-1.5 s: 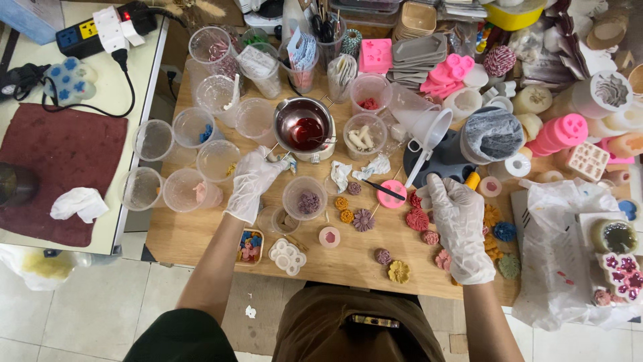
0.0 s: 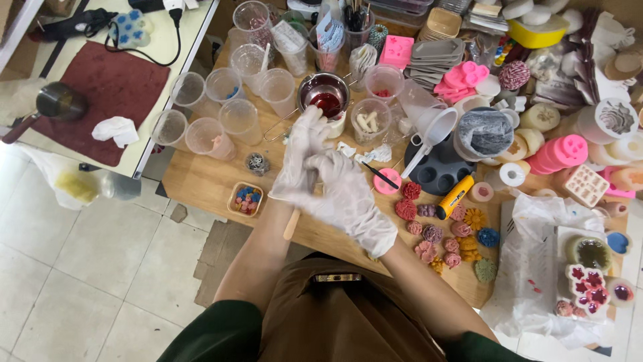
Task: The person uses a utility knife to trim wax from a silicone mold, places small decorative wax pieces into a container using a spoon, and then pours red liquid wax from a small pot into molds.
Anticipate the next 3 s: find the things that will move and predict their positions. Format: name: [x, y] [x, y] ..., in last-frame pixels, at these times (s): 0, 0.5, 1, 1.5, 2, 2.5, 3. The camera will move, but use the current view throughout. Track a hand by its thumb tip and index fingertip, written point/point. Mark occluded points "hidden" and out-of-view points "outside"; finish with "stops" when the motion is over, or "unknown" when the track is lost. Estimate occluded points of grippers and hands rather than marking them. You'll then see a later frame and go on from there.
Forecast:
white disposable gloves: hidden hidden hidden [353, 123] [301, 198] [270, 115] [75, 86]
left hand: [310, 111]/[318, 113] [312, 126]/[320, 120] [347, 145]/[354, 132] [206, 168]/[222, 137] [284, 235]/[298, 186] [253, 99]/[248, 92] [51, 66]/[59, 64]
right hand: [302, 190]/[313, 174] [309, 203]/[304, 188] [361, 125]/[356, 131] [361, 92]/[353, 110] [325, 97]/[326, 83] [284, 151]/[284, 133] [369, 130]/[354, 128]

